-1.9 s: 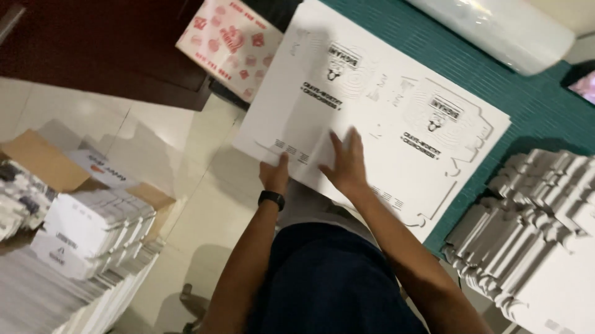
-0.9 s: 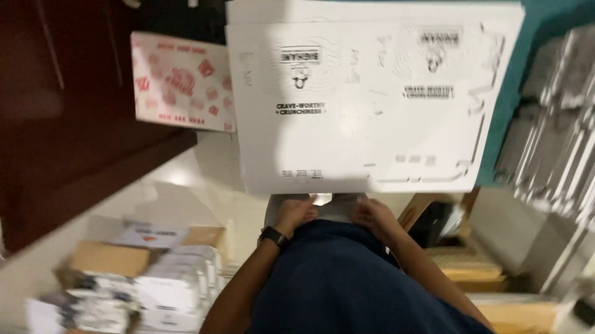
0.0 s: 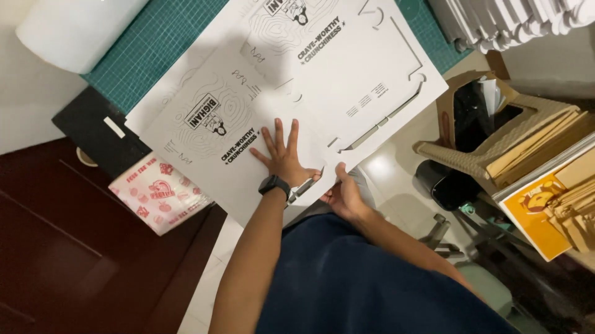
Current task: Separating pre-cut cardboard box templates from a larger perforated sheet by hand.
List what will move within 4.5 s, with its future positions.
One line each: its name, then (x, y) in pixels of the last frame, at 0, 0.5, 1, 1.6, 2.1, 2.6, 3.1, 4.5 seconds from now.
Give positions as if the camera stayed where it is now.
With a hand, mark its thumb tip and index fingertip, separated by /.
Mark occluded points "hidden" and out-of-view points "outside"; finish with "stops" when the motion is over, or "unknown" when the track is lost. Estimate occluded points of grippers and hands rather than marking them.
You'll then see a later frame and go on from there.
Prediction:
white printed die-cut cardboard sheet: (293, 93) (295, 94) (289, 90) (280, 116) (275, 125) (275, 114) (270, 121) (254, 120)
left hand: (318, 177)/(294, 121) (318, 174)/(293, 120) (310, 170)/(290, 124) (243, 222)/(225, 223) (225, 228)/(225, 220) (241, 206)/(240, 209) (228, 207)/(234, 212) (176, 165)/(182, 174)
right hand: (341, 161)/(323, 172) (339, 160)/(323, 173) (317, 175)/(323, 181) (324, 176)/(325, 184) (261, 216)/(290, 229) (239, 233)/(255, 227) (239, 223)/(248, 224) (184, 173)/(197, 167)

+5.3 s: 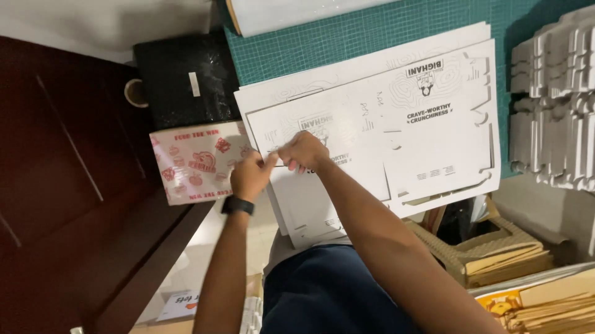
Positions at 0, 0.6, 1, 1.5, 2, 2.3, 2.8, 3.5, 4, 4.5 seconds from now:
left hand: (274, 155)/(262, 163) (272, 143)/(261, 150) (265, 129)/(254, 139) (267, 128)/(255, 137) (265, 130)/(252, 136) (272, 141)/(266, 140) (279, 163)/(269, 152) (278, 161)/(272, 168) (294, 171)/(288, 180) (288, 174)/(281, 185)
right hand: (282, 158)/(284, 162) (279, 146)/(283, 156) (280, 142)/(281, 150) (273, 137)/(287, 155) (273, 136)/(286, 153) (276, 140)/(283, 152) (287, 148)/(292, 164) (290, 178)/(299, 181) (299, 178)/(301, 176) (302, 179)/(303, 184)

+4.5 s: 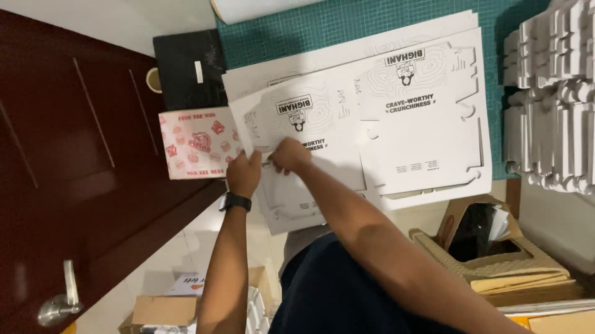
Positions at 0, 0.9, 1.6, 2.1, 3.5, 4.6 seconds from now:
left hand: (258, 150)/(254, 161) (258, 152)/(237, 146) (359, 121)/(327, 80) (356, 123)/(327, 91) (347, 107)/(324, 80) (342, 111)/(322, 91)
right hand: (274, 158)/(275, 163) (322, 76)/(320, 67) (344, 95)/(342, 84) (349, 94)/(341, 86) (348, 109)/(356, 94) (358, 79)/(348, 94)

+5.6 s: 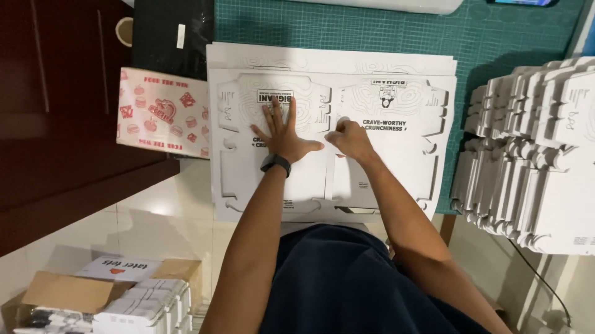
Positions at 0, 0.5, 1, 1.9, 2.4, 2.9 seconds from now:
left hand: (324, 147)/(291, 98) (314, 145)/(291, 99) (319, 146)/(291, 99) (314, 161)/(299, 115) (313, 163)/(298, 120) (229, 161)/(231, 133)
right hand: (325, 140)/(332, 136) (321, 144)/(326, 135) (328, 146)/(333, 138) (326, 155)/(327, 149) (334, 153)/(339, 142) (330, 148)/(341, 136)

